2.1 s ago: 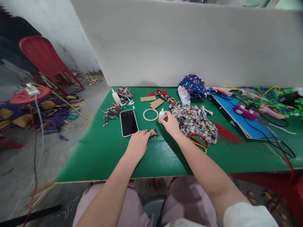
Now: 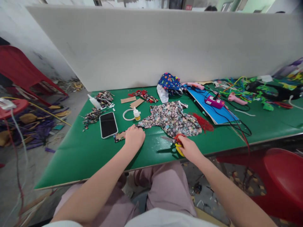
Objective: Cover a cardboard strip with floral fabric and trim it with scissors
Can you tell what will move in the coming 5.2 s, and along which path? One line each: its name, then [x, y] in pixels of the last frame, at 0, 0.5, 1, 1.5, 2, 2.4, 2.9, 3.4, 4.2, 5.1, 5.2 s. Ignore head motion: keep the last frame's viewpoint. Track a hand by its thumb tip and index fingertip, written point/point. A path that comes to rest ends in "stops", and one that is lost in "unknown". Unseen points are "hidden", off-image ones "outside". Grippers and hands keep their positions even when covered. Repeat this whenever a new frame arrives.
red and yellow handled scissors: [176, 143] [190, 134] [194, 130] [197, 142] [191, 137] [198, 145] [206, 134] [216, 132] [221, 150] [217, 153] [215, 153]
large floral fabric piece: [170, 119] [172, 118] [172, 119] [170, 125] stops
cardboard strip edged with floral fabric: [121, 136] [121, 136] [121, 136] [121, 136] [121, 136] [121, 136] [132, 131] [130, 132] [157, 132] [142, 136] [149, 133]
left hand: [145, 131]/[143, 133] [165, 117]/[161, 114] [178, 141]/[175, 128] [166, 147]/[164, 138] [167, 126]/[164, 117] [164, 121]/[160, 113] [134, 133]/[133, 126] [131, 135]/[132, 126] [156, 129]/[157, 127] [146, 128]/[151, 131] [151, 126]/[151, 132]
right hand: [182, 147]/[178, 144] [192, 137]/[189, 133] [194, 133]/[191, 129] [192, 140]/[190, 138] [190, 138]/[187, 135] [198, 145]/[196, 141] [203, 136]/[204, 133] [208, 131]/[209, 130] [210, 146]/[211, 145] [205, 150]/[207, 149] [204, 149]/[205, 148]

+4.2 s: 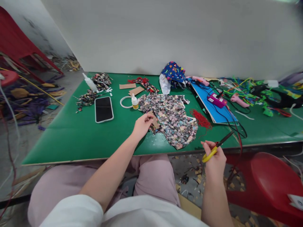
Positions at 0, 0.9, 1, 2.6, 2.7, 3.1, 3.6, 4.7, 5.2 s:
red and yellow handled scissors: [216, 148] [210, 150] [209, 150] [203, 118] [199, 122] [195, 119] [194, 122] [182, 116] [197, 120]
large floral fabric piece: [170, 118] [170, 118] [170, 118] [170, 115] [170, 115] [165, 113] [162, 116] stops
cardboard strip edged with floral fabric: [153, 122] [138, 124] [146, 122] hidden hidden [169, 127] [151, 123] [158, 146] [156, 138]
left hand: [153, 120]/[154, 118] [142, 117]/[148, 121] [148, 115]/[147, 122] [156, 98]/[155, 99] [158, 97]/[156, 98] [172, 129]/[166, 134] [158, 121]/[150, 127] [163, 144]/[159, 149] [163, 133]/[160, 138]
right hand: [205, 143]/[206, 142] [200, 146]/[201, 145] [199, 145]/[199, 144] [195, 118]/[197, 119] [193, 122]/[194, 121] [194, 123]/[193, 119] [188, 123]/[190, 123] [182, 121]/[182, 119] [190, 123]/[194, 122]

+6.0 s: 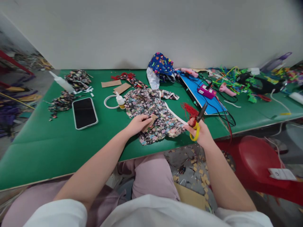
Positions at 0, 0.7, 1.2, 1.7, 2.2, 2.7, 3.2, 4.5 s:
red and yellow handled scissors: [196, 122] [200, 133] [209, 141] [197, 115] [182, 140] [184, 139] [185, 141] [179, 142]
cardboard strip edged with floral fabric: [149, 123] [149, 123] [149, 123] [150, 123] [150, 131] [153, 135] stops
left hand: [152, 119]/[148, 125] [152, 119]/[149, 125] [152, 119]/[149, 125] [153, 120]/[147, 126] [154, 129]/[145, 133] [157, 136]/[154, 133] [157, 134]/[156, 132] [157, 135]/[157, 133]
right hand: [183, 126]/[191, 125] [193, 138]/[197, 136] [200, 146]/[204, 145] [189, 116]/[193, 117] [177, 144]/[176, 141] [180, 142]/[180, 140] [181, 143]/[182, 142] [182, 147]/[176, 143]

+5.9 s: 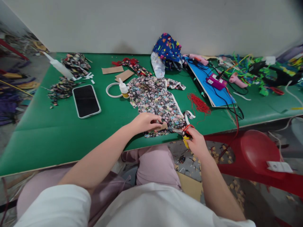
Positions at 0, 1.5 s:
red and yellow handled scissors: [184, 134] [155, 92]
large floral fabric piece: [155, 103] [148, 87]
cardboard strip edged with floral fabric: [159, 127] [125, 115]
left hand: [162, 126]/[161, 124] [124, 110]/[126, 111]
right hand: [187, 138]/[182, 133] [156, 94]/[155, 89]

